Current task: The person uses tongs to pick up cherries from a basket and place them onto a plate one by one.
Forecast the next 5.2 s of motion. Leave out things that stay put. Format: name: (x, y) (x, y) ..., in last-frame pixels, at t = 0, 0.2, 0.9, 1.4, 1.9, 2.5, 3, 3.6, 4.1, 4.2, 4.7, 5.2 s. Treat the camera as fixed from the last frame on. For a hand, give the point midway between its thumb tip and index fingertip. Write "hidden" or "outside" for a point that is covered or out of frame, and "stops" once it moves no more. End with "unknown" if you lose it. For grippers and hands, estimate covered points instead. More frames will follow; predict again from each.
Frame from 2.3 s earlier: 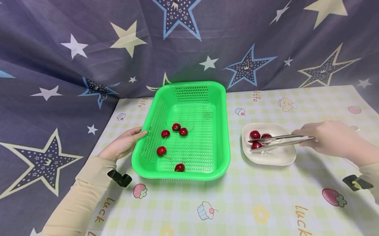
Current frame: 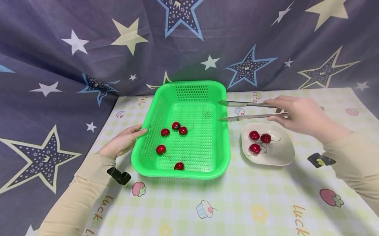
metal tongs: (262, 111) (256, 111) (229, 113) (214, 118) (209, 118) (206, 120) (206, 119) (211, 114) (221, 111) (222, 110) (227, 107) (242, 106)
red cherry: (183, 130) (183, 130) (183, 130) (183, 130) (183, 130) (183, 130) (182, 130) (183, 123) (189, 121) (189, 120) (192, 117) (200, 113)
right hand: (260, 111) (252, 111) (226, 113) (213, 118) (207, 120) (205, 121) (204, 119) (208, 115) (217, 111) (218, 110) (222, 109) (238, 106)

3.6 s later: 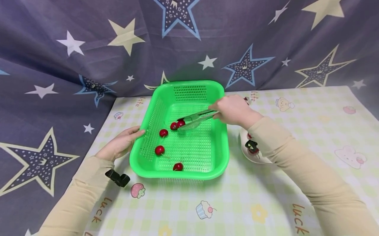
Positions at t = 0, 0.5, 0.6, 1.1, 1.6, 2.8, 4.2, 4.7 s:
metal tongs: (210, 113) (219, 111) (220, 110) (225, 107) (240, 105) (294, 124) (309, 142) (304, 135)
red cherry: (181, 123) (187, 121) (188, 120) (190, 117) (199, 113) (252, 124) (265, 146) (264, 147)
right hand: (206, 115) (215, 111) (216, 110) (220, 109) (236, 106) (295, 123) (311, 143) (307, 137)

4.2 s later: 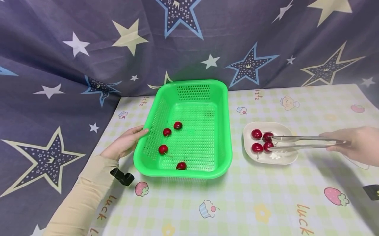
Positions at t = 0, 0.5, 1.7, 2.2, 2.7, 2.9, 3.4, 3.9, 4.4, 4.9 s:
metal tongs: (314, 142) (309, 135) (291, 118) (281, 114) (269, 112) (263, 110) (238, 113) (218, 124) (213, 135) (210, 144)
right hand: (316, 143) (312, 137) (294, 120) (281, 115) (266, 113) (260, 111) (235, 114) (218, 123) (210, 137) (209, 147)

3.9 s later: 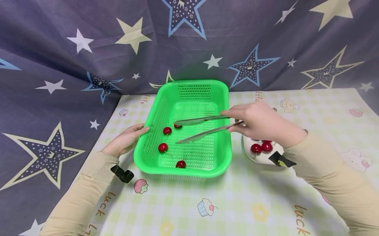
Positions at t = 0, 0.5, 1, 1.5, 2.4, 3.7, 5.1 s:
metal tongs: (219, 123) (214, 135) (211, 144) (209, 144) (206, 145) (219, 131) (268, 117)
red cherry: (181, 165) (181, 165) (181, 165) (181, 165) (181, 164) (185, 147) (224, 122)
right hand: (219, 123) (211, 136) (210, 146) (207, 147) (203, 146) (215, 131) (265, 117)

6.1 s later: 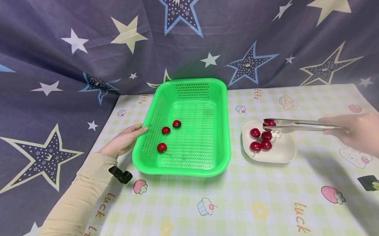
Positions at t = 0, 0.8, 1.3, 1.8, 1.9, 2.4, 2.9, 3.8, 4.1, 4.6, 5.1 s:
metal tongs: (312, 125) (314, 134) (312, 134) (310, 127) (309, 125) (298, 117) (271, 110) (237, 104) (225, 104) (203, 104) (195, 108)
red cherry: (269, 125) (277, 134) (277, 138) (277, 144) stops
right hand: (317, 125) (317, 134) (311, 133) (312, 126) (311, 125) (299, 118) (267, 111) (233, 104) (219, 105) (198, 106) (192, 111)

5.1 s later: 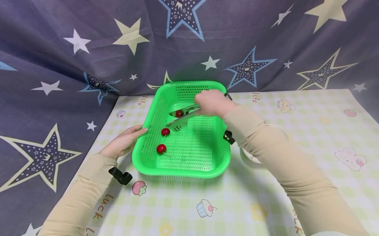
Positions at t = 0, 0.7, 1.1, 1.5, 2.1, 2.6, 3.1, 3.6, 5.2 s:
metal tongs: (195, 110) (193, 114) (194, 114) (194, 111) (201, 104) (209, 103) (233, 106) (258, 114) hidden
red cherry: (176, 126) (176, 124) (177, 124) (176, 121) (178, 115) (179, 113) (194, 114) (216, 119) hidden
right hand: (192, 112) (191, 115) (191, 113) (191, 111) (196, 106) (204, 104) (229, 109) (253, 116) unknown

